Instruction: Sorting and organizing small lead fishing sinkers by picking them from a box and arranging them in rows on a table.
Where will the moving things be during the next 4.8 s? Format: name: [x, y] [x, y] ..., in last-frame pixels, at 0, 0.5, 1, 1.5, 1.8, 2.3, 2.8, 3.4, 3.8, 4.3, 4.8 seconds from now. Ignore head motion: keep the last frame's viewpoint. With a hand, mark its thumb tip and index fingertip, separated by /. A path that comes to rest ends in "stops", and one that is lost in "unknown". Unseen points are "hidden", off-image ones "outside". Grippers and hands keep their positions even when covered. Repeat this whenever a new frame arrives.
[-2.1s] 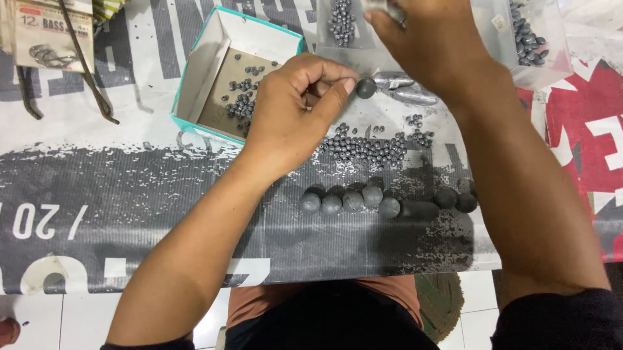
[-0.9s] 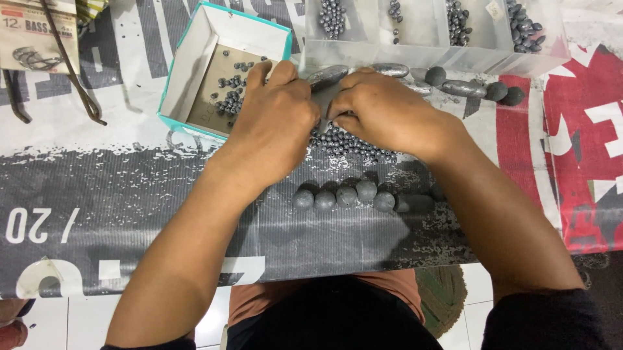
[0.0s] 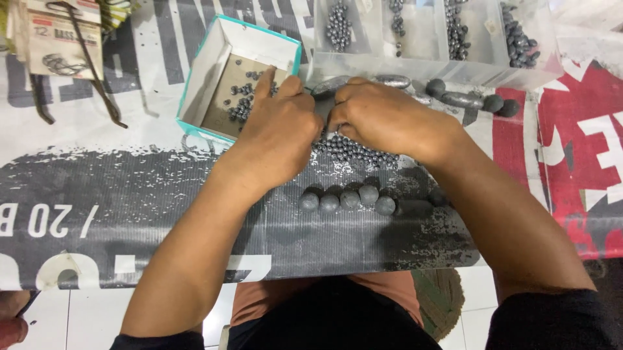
left hand: [289, 142]/[302, 142] [305, 153]/[304, 138] [295, 144]/[308, 145] [300, 137]/[304, 141] [293, 142]/[303, 146] [294, 143]/[299, 146] [290, 143]/[298, 148] [289, 146]/[301, 151] [288, 147]/[300, 148] [301, 155]/[308, 156] [294, 150]/[309, 150]
right hand: [341, 133]/[333, 134] [357, 34]/[361, 40] [330, 165]/[321, 143] [320, 165]/[322, 152] [324, 158]/[323, 151] [332, 138]/[332, 136] [367, 27]/[367, 35] [351, 172]/[348, 170] [337, 169]/[341, 165] [346, 165]/[348, 171] [343, 163]/[352, 174]

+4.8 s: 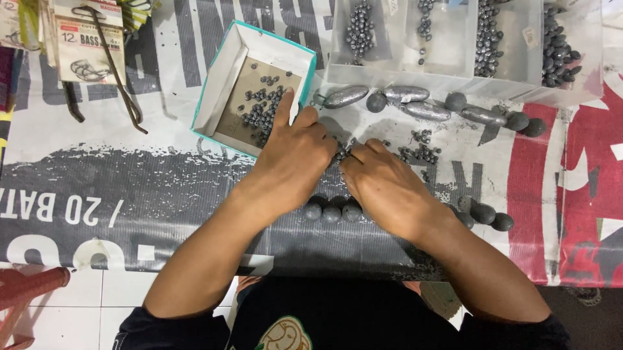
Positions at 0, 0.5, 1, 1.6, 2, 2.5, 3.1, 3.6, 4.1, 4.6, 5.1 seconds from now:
small gray lead sinker: hidden hidden hidden [329, 89] [342, 102] [342, 97] hidden hidden hidden hidden hidden
left hand: [303, 159]/[317, 160] [305, 155]/[315, 164] [320, 162]/[327, 161] [326, 99]/[326, 84] [332, 105]/[331, 91] [329, 98]/[339, 97] [175, 20]/[202, 34] [172, 25]/[202, 42] [250, 113]/[260, 111] [286, 86]/[281, 80] [337, 110]/[334, 94]
right hand: [349, 175]/[358, 186] [347, 183]/[348, 182] [390, 134]/[385, 130] [372, 78]/[378, 59] [331, 114]/[340, 85] [345, 105]/[345, 86] [270, 103]/[259, 86] [332, 104]/[327, 92] [372, 143]/[367, 125] [372, 126]/[368, 111] [336, 108]/[338, 88]

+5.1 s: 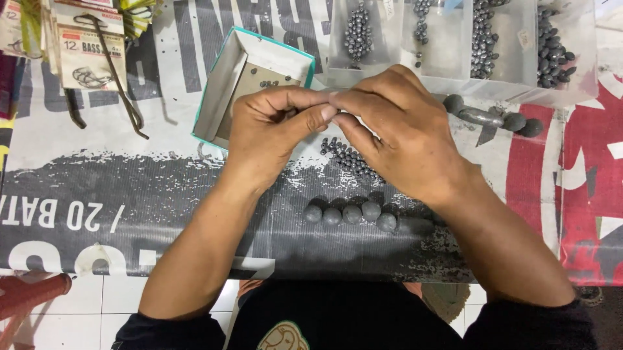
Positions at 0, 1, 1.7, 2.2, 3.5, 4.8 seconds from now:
left hand: [334, 114]/[331, 98] [322, 99]/[329, 88] [332, 110]/[339, 103] [301, 147]/[311, 148] [357, 137]/[347, 122] [281, 76]/[271, 83]
right hand: [333, 112]/[334, 92] [357, 89]/[350, 88] [337, 146]/[329, 144] [345, 150]/[333, 145] [366, 125]/[354, 115] [379, 37]/[385, 29]

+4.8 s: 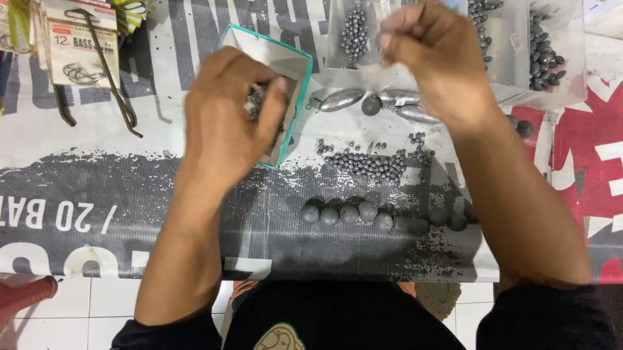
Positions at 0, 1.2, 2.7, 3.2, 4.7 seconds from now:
left hand: [284, 77]/[272, 84] [282, 99]/[259, 108] [357, 157]/[351, 142] [354, 162]/[353, 144] [266, 61]/[264, 71]
right hand: [379, 41]/[385, 34] [332, 163]/[318, 151] [361, 146]/[355, 140] [354, 150]/[352, 142] [278, 117]/[293, 115]

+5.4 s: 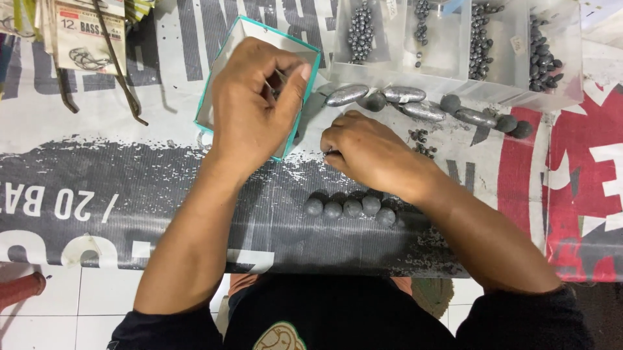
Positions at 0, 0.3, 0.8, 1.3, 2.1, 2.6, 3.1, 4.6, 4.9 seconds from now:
left hand: [304, 66]/[301, 76] [334, 109]/[329, 112] [316, 163]/[325, 166] [314, 110]/[317, 107] [345, 143]/[349, 142] [343, 147]/[346, 152] [327, 157]/[338, 156] [365, 123]/[370, 91] [356, 149]/[363, 140]
right hand: [327, 165]/[333, 159] [328, 145]/[328, 144] [394, 28]/[395, 15] [366, 134]/[364, 129] [371, 137]/[362, 135] [368, 124]/[355, 118] [319, 103]/[308, 94] [374, 91]/[376, 98] [386, 49]/[402, 18]

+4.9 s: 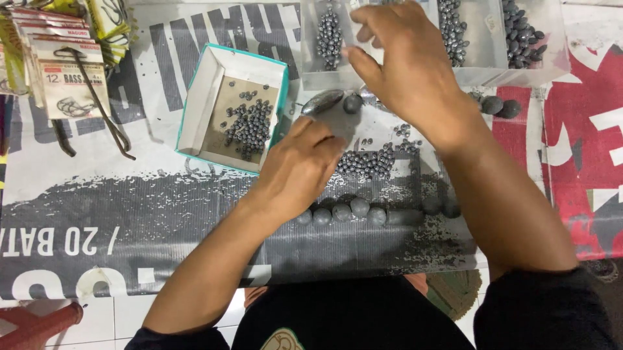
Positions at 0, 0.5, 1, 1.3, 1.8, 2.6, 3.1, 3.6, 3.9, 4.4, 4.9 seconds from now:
small gray lead sinker: hidden hidden hidden hidden hidden [346, 109] [357, 99] [376, 80] [361, 100] [350, 111] hidden
left hand: [336, 152]/[341, 143] [337, 157]/[335, 156] [340, 156]/[339, 153] [340, 153]/[339, 156] [340, 154]/[337, 155] [344, 112]/[341, 106] [353, 147]/[352, 146] [361, 161]/[359, 156] [339, 119]/[339, 115] [339, 117]/[340, 119] [343, 133]/[346, 135]
right hand: [347, 52]/[355, 20] [354, 153]/[351, 151] [358, 151]/[361, 151] [362, 135]/[368, 136] [363, 127]/[356, 125] [352, 116]/[348, 99] [361, 103]/[360, 95] [375, 88]/[373, 75] [367, 108]/[354, 96] [346, 124]/[339, 106] [364, 51]/[363, 45]

